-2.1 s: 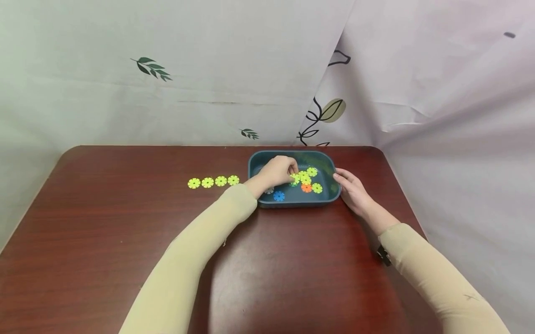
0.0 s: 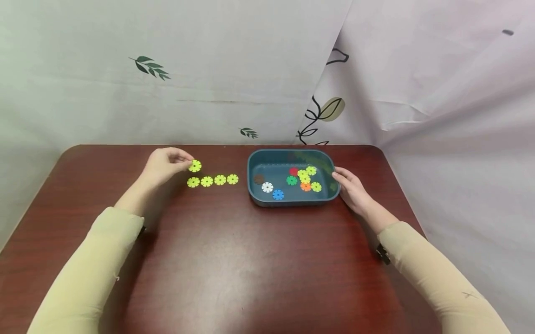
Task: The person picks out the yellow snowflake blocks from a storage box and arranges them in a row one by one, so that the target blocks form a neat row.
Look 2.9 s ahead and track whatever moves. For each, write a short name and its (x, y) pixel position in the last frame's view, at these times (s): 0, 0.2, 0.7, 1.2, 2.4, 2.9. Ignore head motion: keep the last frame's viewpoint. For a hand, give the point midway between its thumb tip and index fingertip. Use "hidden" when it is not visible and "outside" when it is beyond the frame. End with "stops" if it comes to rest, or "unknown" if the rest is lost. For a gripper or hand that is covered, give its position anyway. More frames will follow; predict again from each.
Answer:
yellow snowflake block: (195, 166) (185, 170) (177, 180) stops
left hand: (186, 161) (176, 166) (169, 177) (171, 179) (172, 174) (197, 158)

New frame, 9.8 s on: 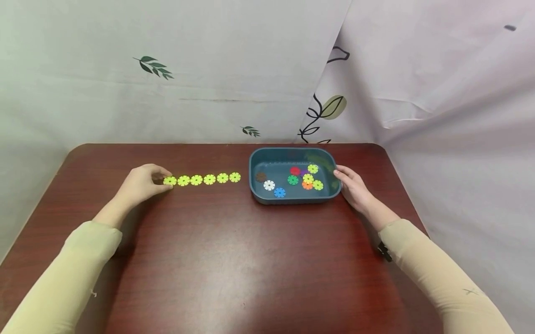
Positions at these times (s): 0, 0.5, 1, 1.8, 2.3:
left hand: (165, 182) (166, 182) (165, 175) (206, 154) (242, 149)

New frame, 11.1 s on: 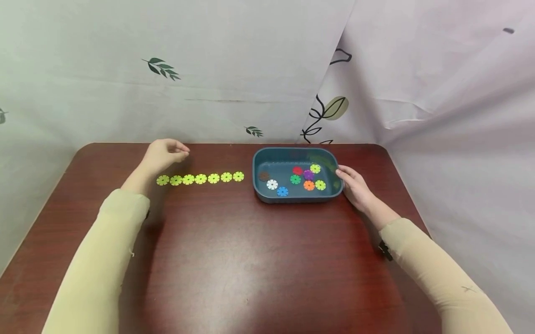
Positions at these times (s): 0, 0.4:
left hand: (182, 152) (206, 145)

